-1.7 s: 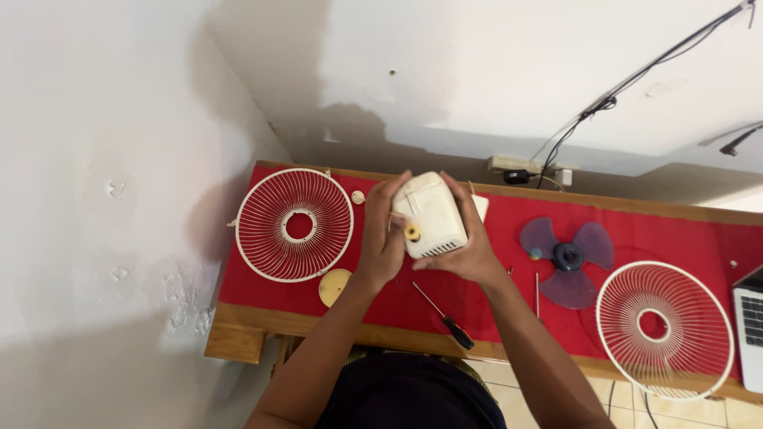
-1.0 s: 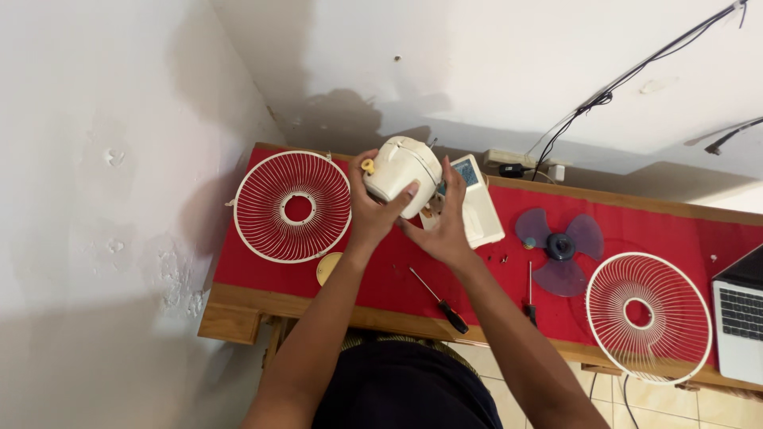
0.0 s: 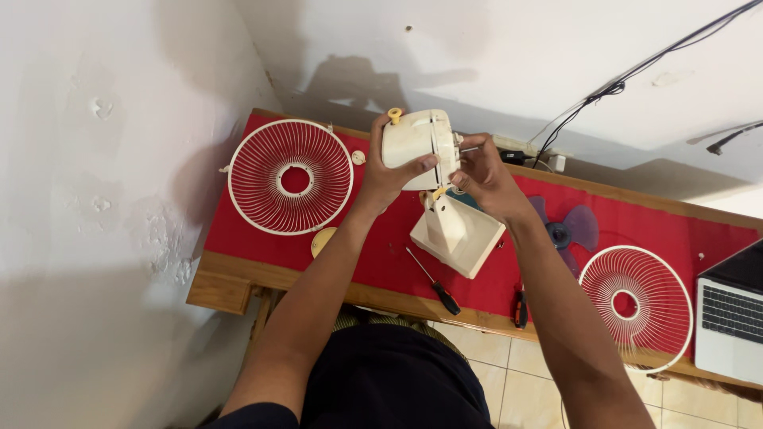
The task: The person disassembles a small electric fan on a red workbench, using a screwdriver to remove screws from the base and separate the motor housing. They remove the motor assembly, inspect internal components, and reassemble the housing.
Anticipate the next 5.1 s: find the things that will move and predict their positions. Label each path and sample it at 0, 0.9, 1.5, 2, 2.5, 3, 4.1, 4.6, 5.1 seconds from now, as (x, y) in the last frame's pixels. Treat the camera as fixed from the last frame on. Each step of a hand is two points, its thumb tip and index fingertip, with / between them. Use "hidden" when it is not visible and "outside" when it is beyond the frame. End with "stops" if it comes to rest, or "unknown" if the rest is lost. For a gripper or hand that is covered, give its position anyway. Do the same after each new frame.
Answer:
cream motor cover with yellow knob: (408, 150) (412, 145) (425, 156) (427, 162) (426, 157) (427, 154) (430, 155) (434, 160) (446, 159)
cream fan stand with motor: (440, 205) (438, 206) (443, 215) (443, 219) (442, 215) (445, 210) (448, 211) (445, 215) (452, 216)
left hand: (433, 158)/(403, 115) (440, 163)/(399, 109) (452, 185)/(420, 122) (448, 182)/(420, 128) (454, 180)/(417, 127) (454, 177)/(422, 121) (455, 173)/(431, 124) (458, 181)/(433, 129) (471, 180)/(439, 130)
right hand: (450, 175)/(459, 145) (449, 180)/(466, 153) (454, 187)/(470, 130) (452, 195)/(466, 133) (451, 195)/(467, 131) (455, 192)/(467, 122) (458, 209)/(479, 121) (456, 211)/(476, 125) (461, 212)/(484, 129)

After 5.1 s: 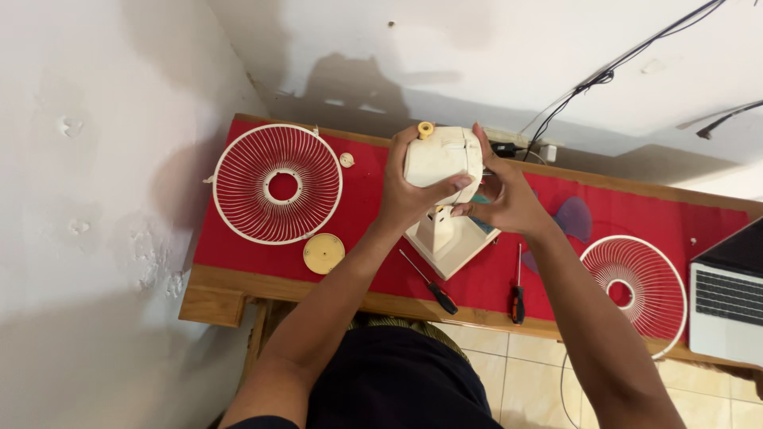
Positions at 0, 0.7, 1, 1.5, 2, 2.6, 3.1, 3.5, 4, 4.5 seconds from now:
cream motor cover with yellow knob: (435, 161) (425, 173) (414, 174) (396, 174) (395, 171) (379, 164) (376, 176) (390, 179) (377, 176) (381, 159)
cream fan stand with motor: (444, 218) (448, 229) (447, 231) (446, 229) (445, 224) (447, 212) (456, 199) (473, 197) (449, 183) (428, 188)
left hand: (462, 182)/(428, 132) (437, 181)/(426, 137) (420, 181)/(412, 140) (380, 172)/(384, 136) (369, 172)/(373, 136) (339, 162)/(354, 131) (328, 164)/(359, 141) (347, 164)/(376, 147) (326, 163)/(360, 139) (327, 142)/(371, 117)
right hand: (453, 214)/(473, 128) (454, 226)/(475, 136) (451, 230)/(473, 143) (451, 232)/(472, 142) (453, 231)/(479, 143) (459, 222)/(492, 140) (470, 214)/(521, 145) (489, 213)/(553, 149) (457, 194)/(535, 178) (442, 199)/(513, 164)

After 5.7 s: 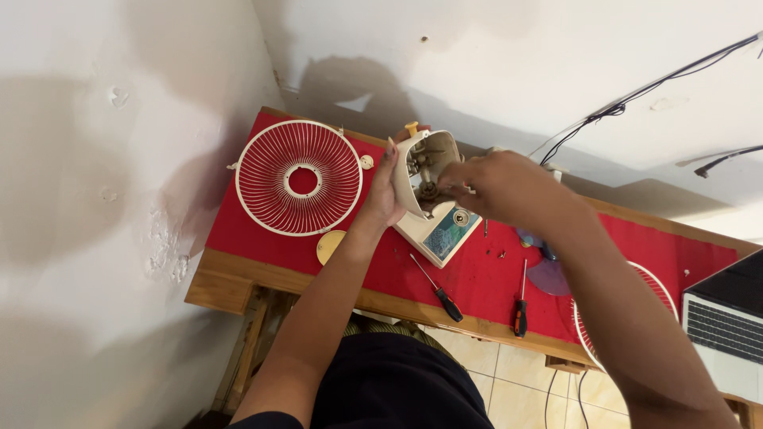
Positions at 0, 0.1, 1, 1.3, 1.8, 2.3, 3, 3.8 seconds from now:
cream motor cover with yellow knob: (424, 172) (427, 174) (435, 194) (437, 195) (433, 203) stops
left hand: (389, 144)/(425, 128) (391, 146)/(428, 132) (421, 161)/(445, 151) (417, 161)/(445, 155) (415, 165)/(443, 162) (421, 171)/(440, 165) (404, 176)/(424, 160) (417, 196)/(427, 169)
right hand: (449, 201)/(441, 189) (447, 205)/(446, 196) (449, 226)/(448, 219) (451, 225)/(451, 222) (447, 234)/(444, 230) (456, 227)/(457, 227) (445, 227)/(453, 223) (447, 237)/(445, 230)

